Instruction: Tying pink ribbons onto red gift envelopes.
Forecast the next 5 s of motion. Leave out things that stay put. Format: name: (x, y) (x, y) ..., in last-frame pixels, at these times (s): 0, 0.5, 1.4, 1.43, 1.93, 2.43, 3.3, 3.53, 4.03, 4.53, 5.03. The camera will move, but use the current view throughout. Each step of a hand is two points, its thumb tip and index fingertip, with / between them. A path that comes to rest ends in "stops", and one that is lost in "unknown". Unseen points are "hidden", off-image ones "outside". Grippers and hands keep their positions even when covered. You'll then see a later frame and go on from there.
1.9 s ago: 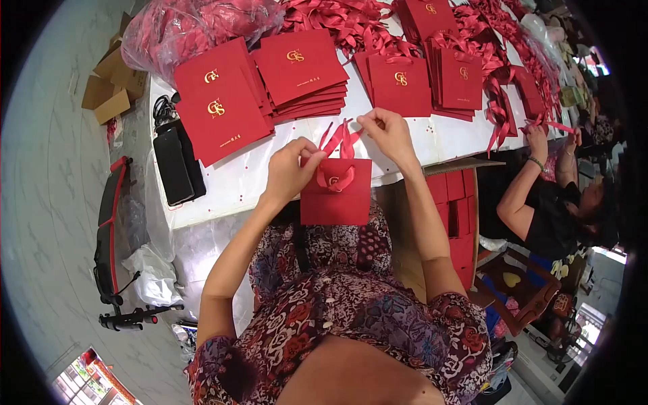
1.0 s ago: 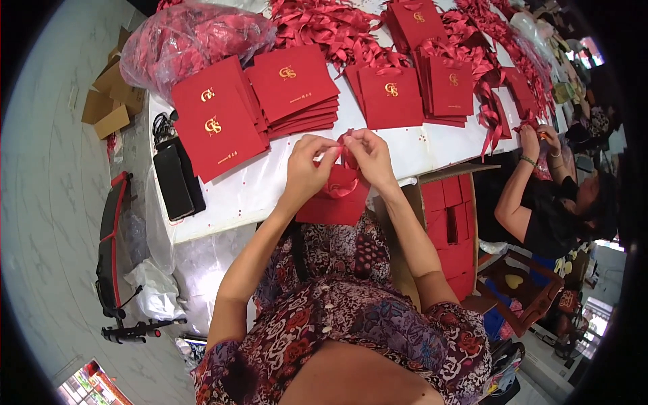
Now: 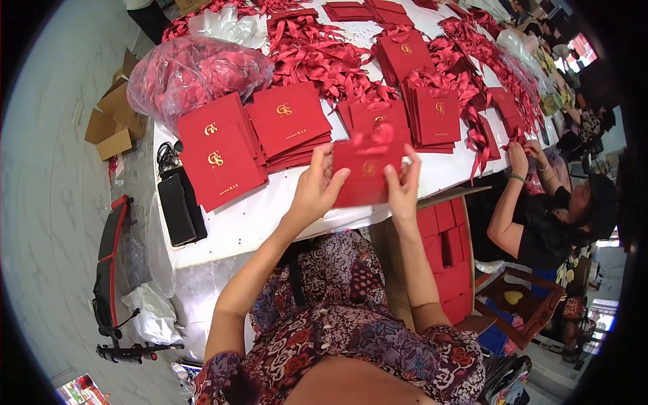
red gift bag with gold logo: (367, 172) (375, 139) stops
red gift bag with gold logo: (289, 117) (289, 114) (312, 194) (312, 194) (310, 193) (313, 199) (321, 216) (319, 216) (309, 216) (303, 215) (304, 219)
pink satin ribbon: hidden hidden (336, 125) (335, 146) (346, 171) (344, 162) (347, 160) (346, 160) (347, 166) (345, 176) (330, 206)
left hand: (343, 172)/(331, 149) (298, 154)/(306, 128) (329, 225)/(332, 210) (332, 220)/(333, 209) (331, 210)/(331, 212) (324, 193)/(312, 168) (327, 194)/(324, 183) (326, 196)/(326, 184) (328, 207)/(333, 199) (332, 208)/(335, 202) (320, 197)/(314, 190)
right hand: (387, 166)/(403, 145) (382, 126)/(391, 111) (349, 170)/(350, 166) (347, 181)/(348, 177) (335, 211)/(335, 205) (339, 191)/(338, 187) (334, 190)/(340, 188) (335, 191)/(339, 188) (337, 194)/(334, 198) (333, 188)/(332, 190) (348, 203)/(349, 196)

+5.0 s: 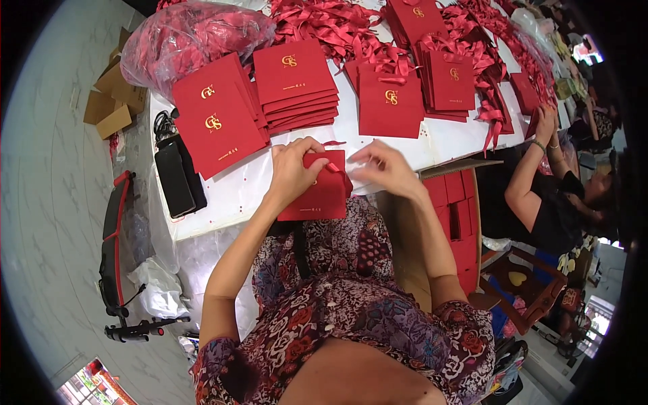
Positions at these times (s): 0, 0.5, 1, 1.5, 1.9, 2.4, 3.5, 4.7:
red gift bag with gold logo: (312, 185) (320, 182) (319, 181) (319, 181) (333, 184) (338, 185) (331, 188) (330, 202)
pink satin ribbon: (340, 172) (346, 141) (336, 151) (341, 167) (337, 161) (339, 162) (340, 182) (330, 184)
left hand: (329, 162)/(322, 154) (337, 156)/(340, 149) (335, 155)/(336, 161) (332, 173)/(328, 166) (321, 176)/(310, 149) (315, 170)/(319, 159) (325, 168)/(322, 163) (321, 154)/(316, 152)
right hand: (359, 170)/(360, 161) (356, 171)/(350, 168) (344, 194)/(337, 192) (345, 153)/(344, 153) (329, 164)/(334, 161) (329, 166)/(336, 165) (331, 159)/(332, 160) (334, 152)/(338, 147)

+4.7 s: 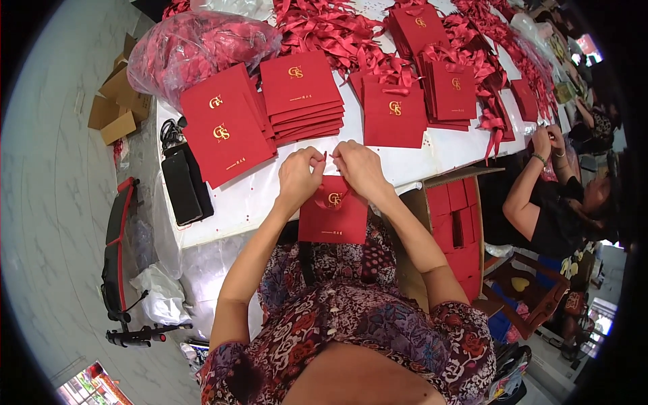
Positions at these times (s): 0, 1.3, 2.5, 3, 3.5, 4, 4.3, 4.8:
red gift bag with gold logo: (333, 210) (333, 178) (325, 182) stops
red gift bag with gold logo: (299, 82) (299, 82) (299, 82) (299, 82) (321, 95) (310, 83) stops
pink satin ribbon: (332, 192) (359, 171) (333, 132) (335, 132) stops
pink satin ribbon: hidden hidden (359, 78) (354, 150) (390, 142) (370, 160) (367, 156) (363, 153)
stack of red gift bags: (302, 99) (302, 99) (302, 99) (302, 99) (314, 106) (305, 99) stops
left hand: (323, 163)/(318, 161) (330, 190)/(326, 173) (350, 209)/(337, 174) (348, 150)/(356, 162) (333, 159)/(347, 131) (337, 134)/(339, 100) (367, 183)/(357, 161) (351, 178)/(356, 178)
right hand: (336, 161)/(340, 155) (379, 129)/(375, 131) (356, 92)/(361, 90) (349, 182)/(356, 177) (397, 164)/(403, 167) (377, 171)/(385, 169) (375, 177)/(383, 171) (375, 176)/(378, 166)

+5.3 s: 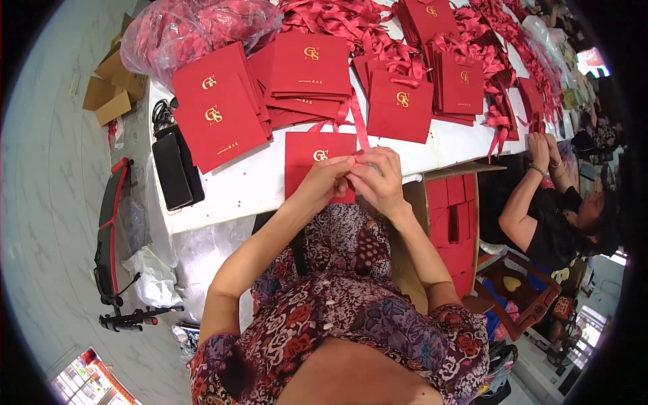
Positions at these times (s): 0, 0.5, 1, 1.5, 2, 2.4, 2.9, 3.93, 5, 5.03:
red gift bag with gold logo: (320, 167) (320, 168) (322, 174) (320, 176) (317, 179) (315, 173) (326, 168) (334, 170) (342, 173) (342, 173)
pink satin ribbon: (361, 137) (364, 126) (362, 126) (362, 136) (361, 163) (351, 158) (352, 157) (362, 136) stops
left hand: (350, 158)/(357, 164) (333, 154)/(329, 129) (336, 152)/(337, 146) (335, 162)/(341, 155) (349, 174)/(344, 167) (334, 146)/(327, 138) (338, 178)/(338, 174) (314, 156)/(308, 136) (315, 148)/(317, 139) (315, 148)/(317, 140)
right hand: (352, 175)/(355, 167) (354, 154)/(357, 150) (343, 150)/(348, 146) (351, 150)/(355, 154) (354, 133)/(353, 134) (354, 173)/(360, 166) (361, 133)/(365, 135) (330, 147)/(337, 147) (329, 155)/(338, 155) (329, 155)/(338, 155)

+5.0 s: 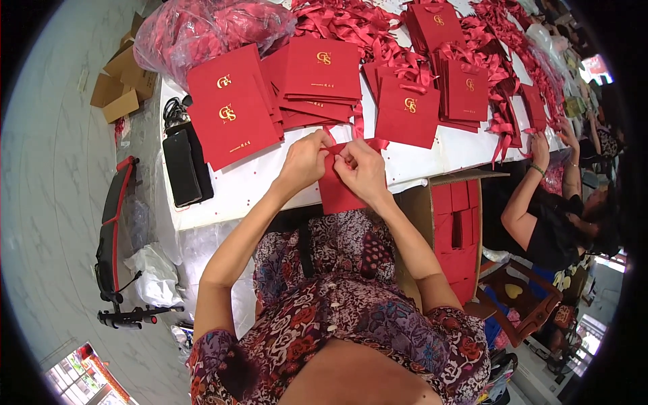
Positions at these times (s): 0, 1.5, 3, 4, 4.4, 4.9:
red gift bag with gold logo: (350, 176) (345, 186) (354, 176) (413, 114) (403, 103) (408, 102)
red gift bag with gold logo: (323, 68) (323, 68) (323, 68) (323, 68) (319, 68) (314, 82)
pink satin ribbon: (371, 144) (362, 190) (362, 168) (426, 90) (414, 78) (414, 78)
left hand: (324, 151)/(327, 143) (336, 169)/(338, 164) (341, 148)/(314, 123) (373, 126)/(353, 83) (334, 125)/(343, 82) (327, 118)/(335, 91)
right hand: (338, 158)/(347, 159) (341, 158)/(339, 161) (360, 123)/(358, 122) (406, 127)/(437, 108) (393, 117)/(415, 94) (374, 59)/(378, 50)

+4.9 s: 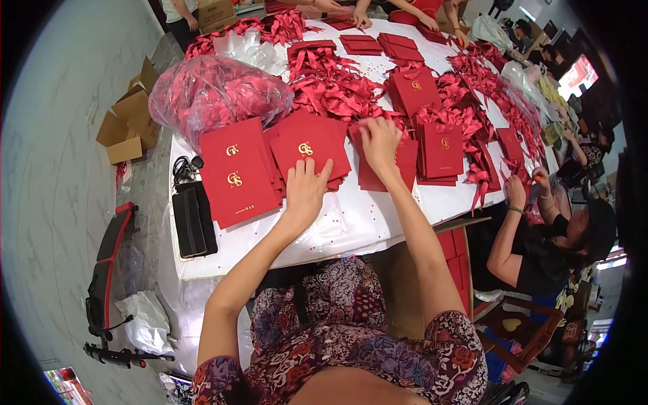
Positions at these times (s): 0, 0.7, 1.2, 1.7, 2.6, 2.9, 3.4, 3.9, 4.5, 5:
red gift bag with gold logo: (309, 154) (329, 224) (327, 227) (327, 227) (331, 238) (333, 240) (323, 238) (321, 244) (318, 247) (322, 238)
pink satin ribbon: hidden (352, 111) (335, 152) (363, 204) (387, 215) (388, 218) (381, 216) (363, 235) (354, 240) (347, 227)
left hand: (320, 186)/(327, 161) (336, 258)/(347, 235) (355, 195)/(360, 185) (383, 241)/(381, 239) (340, 227)/(329, 209) (337, 223)/(335, 211) (335, 223)/(340, 221) (334, 233)/(339, 227) (332, 228)/(325, 222) (330, 214)/(324, 209)
right hand: (360, 131)/(363, 122) (356, 116)/(357, 112) (360, 195)/(359, 190) (390, 237)/(386, 234) (350, 214)/(351, 210) (347, 218)/(349, 214) (346, 221)/(351, 218) (346, 223)/(353, 227) (359, 208)/(359, 206) (347, 232)/(351, 231)

